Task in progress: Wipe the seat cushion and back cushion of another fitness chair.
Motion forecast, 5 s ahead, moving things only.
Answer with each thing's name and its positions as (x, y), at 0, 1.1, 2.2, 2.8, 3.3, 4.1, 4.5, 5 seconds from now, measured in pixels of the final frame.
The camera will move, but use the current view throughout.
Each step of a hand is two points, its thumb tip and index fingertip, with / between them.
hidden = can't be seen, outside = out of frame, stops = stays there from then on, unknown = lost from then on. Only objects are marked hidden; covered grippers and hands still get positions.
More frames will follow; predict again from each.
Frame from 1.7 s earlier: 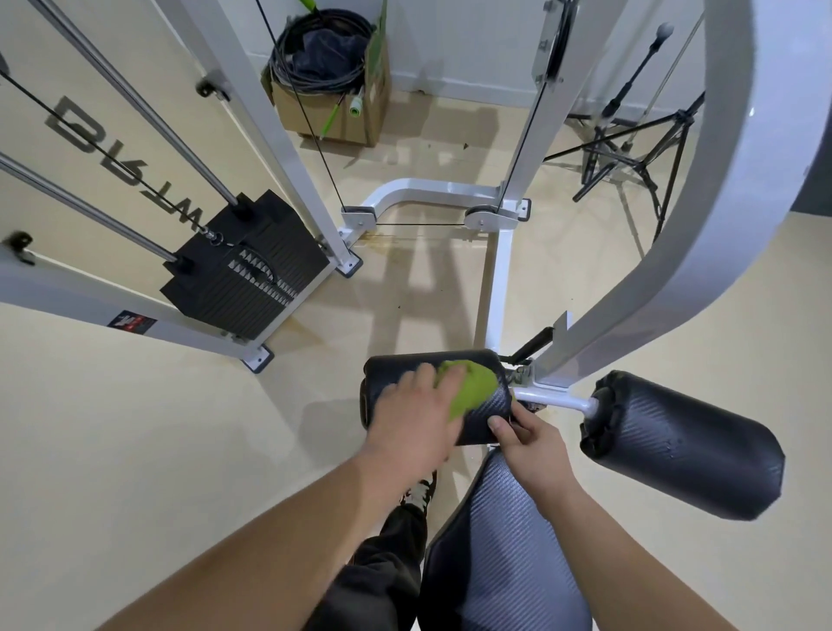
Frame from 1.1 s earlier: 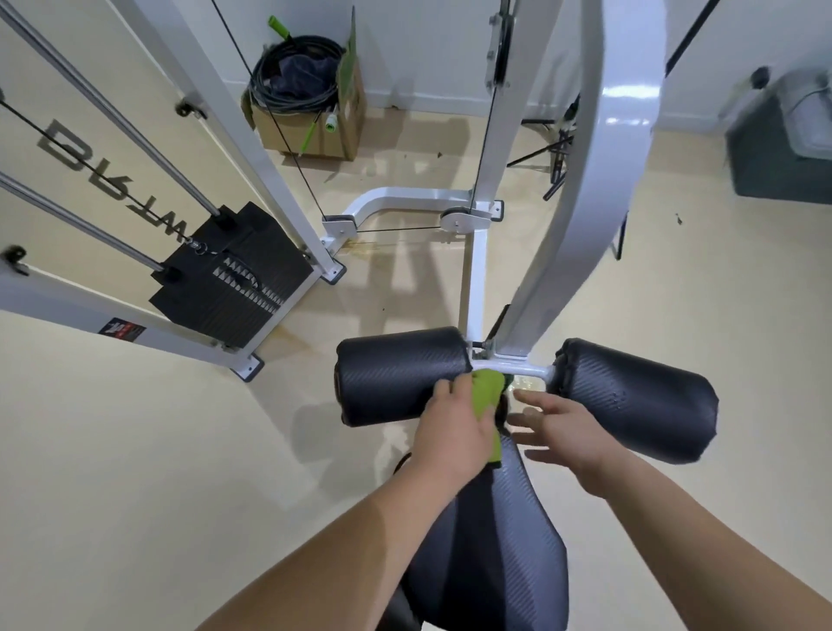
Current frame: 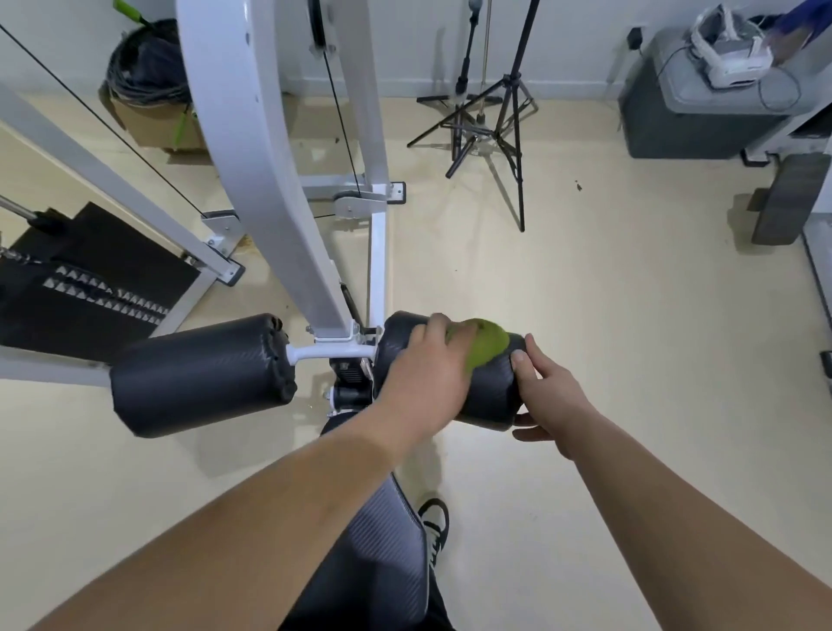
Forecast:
green cleaning cloth: (482, 342) (477, 364) (440, 333) (410, 326) (409, 316) (519, 366) (506, 364) (404, 338)
left hand: (453, 358)/(475, 323) (448, 390)/(457, 343) (421, 346)/(427, 311) (403, 339)/(389, 312) (401, 324)/(389, 300) (511, 390)/(509, 345) (502, 399)/(491, 359) (400, 351)/(385, 323)
right hand: (518, 355)/(524, 335) (523, 382)/(527, 344) (515, 387)/(520, 362) (512, 370)/(528, 342) (507, 398)/(523, 358) (512, 394)/(504, 361) (514, 388)/(514, 352) (507, 401)/(516, 379)

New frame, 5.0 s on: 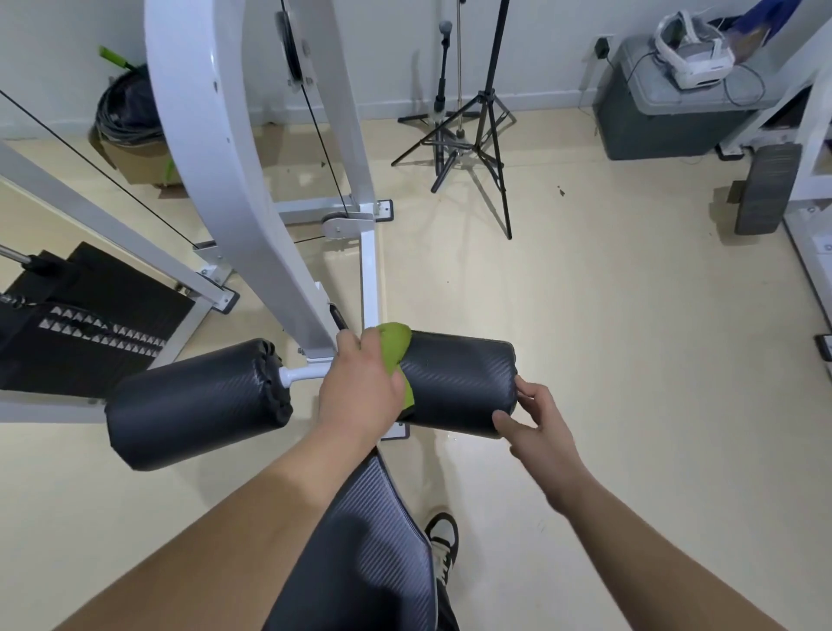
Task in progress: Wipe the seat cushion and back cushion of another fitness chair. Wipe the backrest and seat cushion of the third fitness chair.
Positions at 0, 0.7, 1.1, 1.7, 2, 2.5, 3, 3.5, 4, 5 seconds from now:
green cleaning cloth: (394, 354) (498, 372) (493, 362) (418, 373) (475, 333) (384, 331) (461, 353) (419, 481) outside outside
black padded roller: (446, 383) (441, 378) (441, 374) (451, 377) (445, 373) (442, 371) (440, 376) (432, 400) (258, 623) hidden
left hand: (390, 367)/(374, 341) (483, 401)/(484, 357) (489, 393)/(477, 361) (413, 378)/(398, 346) (469, 351)/(467, 331) (376, 337)/(363, 315) (438, 374)/(447, 335) (416, 482)/(410, 448) outside outside
right hand: (498, 408)/(506, 386) (507, 380)/(500, 359) (506, 378)/(502, 352) (502, 386)/(513, 369) (500, 399)/(510, 359) (495, 362)/(498, 343) (495, 420)/(506, 390) (493, 406)/(505, 378) outside outside

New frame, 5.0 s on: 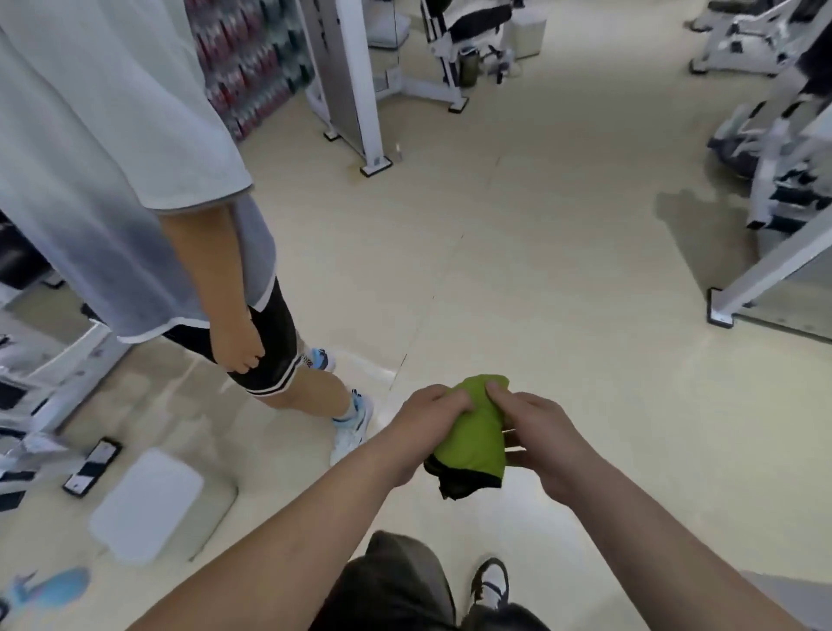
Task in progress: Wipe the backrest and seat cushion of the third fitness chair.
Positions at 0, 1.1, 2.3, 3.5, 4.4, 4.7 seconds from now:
green cleaning cloth: (472, 436) (366, 80) (98, 46) outside outside outside
left hand: (470, 401)/(470, 408) (361, 51)/(361, 71) (81, 38)/(81, 47) outside outside outside
right hand: (488, 384)/(482, 413) (364, 61)/(372, 85) (90, 37)/(99, 40) outside outside outside

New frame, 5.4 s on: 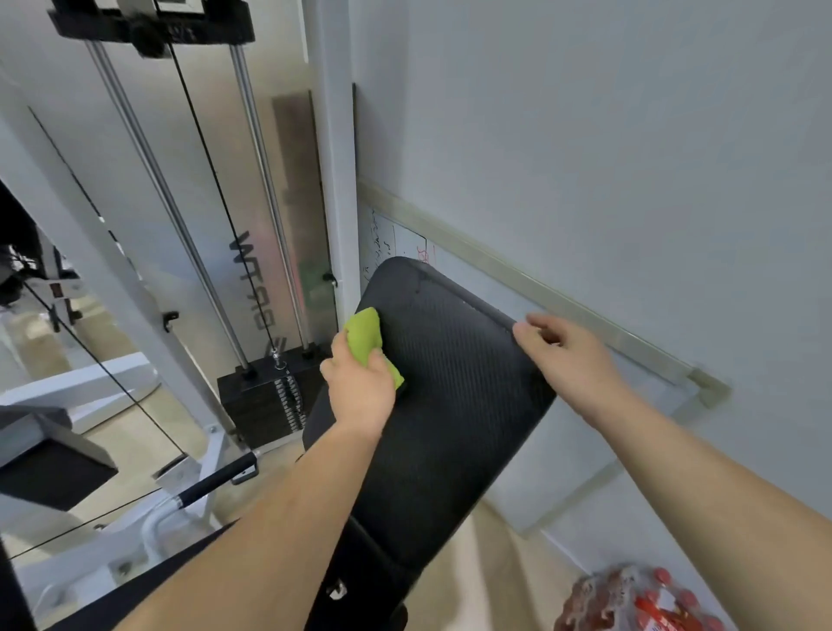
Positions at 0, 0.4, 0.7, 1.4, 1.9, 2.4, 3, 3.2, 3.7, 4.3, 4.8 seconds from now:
green cleaning cloth: (369, 342) (408, 263) (428, 278) (485, 281) (505, 289) (579, 341) (351, 293) (397, 251) (321, 367) (329, 372) (419, 381)
left hand: (375, 352)/(346, 330) (397, 273)/(390, 230) (430, 297)/(420, 253) (482, 281)/(479, 256) (502, 291)/(499, 255) (570, 349)/(579, 316) (351, 302)/(336, 276) (398, 261)/(389, 234) (319, 359)/(314, 367) (331, 382)/(318, 372) (422, 409)/(409, 371)
right hand: (520, 323)/(520, 318) (513, 331)/(513, 327) (510, 327)/(512, 323) (570, 346)/(557, 341) (521, 365)/(531, 358) (525, 382)/(537, 373) (425, 288)/(422, 271) (406, 285)/(416, 270) (406, 284)/(418, 263) (378, 292)/(390, 252) (463, 321)/(479, 292)

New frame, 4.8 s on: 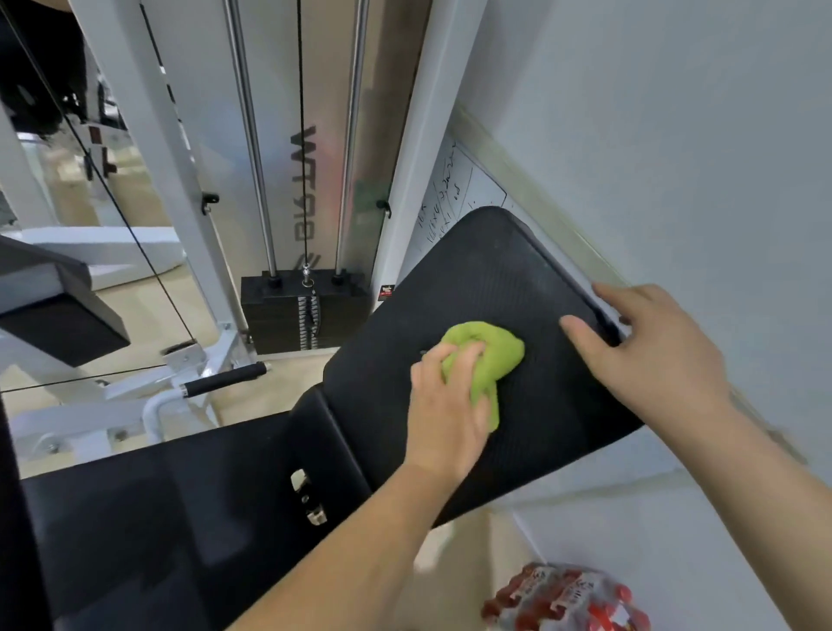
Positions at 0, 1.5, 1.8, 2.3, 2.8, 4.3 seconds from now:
green cleaning cloth: (482, 360) (344, 442) (437, 386) (421, 429) (352, 371) (324, 367)
left hand: (476, 392)/(475, 347) (347, 451)/(321, 450) (445, 406)/(420, 375) (426, 435)/(398, 426) (357, 382)/(330, 368) (322, 372)/(320, 359)
right hand: (569, 314)/(592, 283) (485, 315)/(494, 296) (489, 316)/(495, 297) (489, 323)/(494, 304) (471, 257)/(475, 237) (445, 233)/(453, 243)

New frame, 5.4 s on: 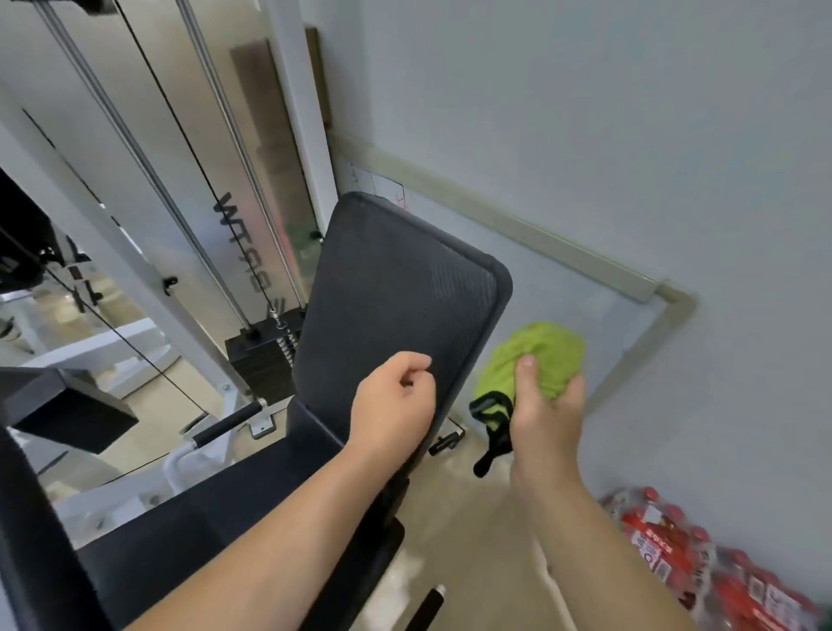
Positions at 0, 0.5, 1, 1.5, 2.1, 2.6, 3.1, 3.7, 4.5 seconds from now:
green cleaning cloth: (530, 376) (474, 383) (400, 502) (329, 461) (274, 430) (300, 447) (283, 420) (341, 499) (308, 436)
left hand: (420, 374)/(432, 362) (364, 447)/(373, 422) (360, 488)/(362, 463) (322, 456)/(319, 456) (265, 423)/(257, 436) (311, 458)/(290, 445) (294, 420)/(267, 420) (348, 498)/(327, 500) (322, 436)/(290, 427)
right hand: (529, 356)/(536, 357) (476, 386)/(503, 385) (407, 492)/(403, 498) (332, 413)/(347, 427) (285, 398)/(283, 389) (299, 417)/(302, 392) (299, 406)/(298, 399) (301, 421)/(298, 399) (293, 414)/(294, 401)

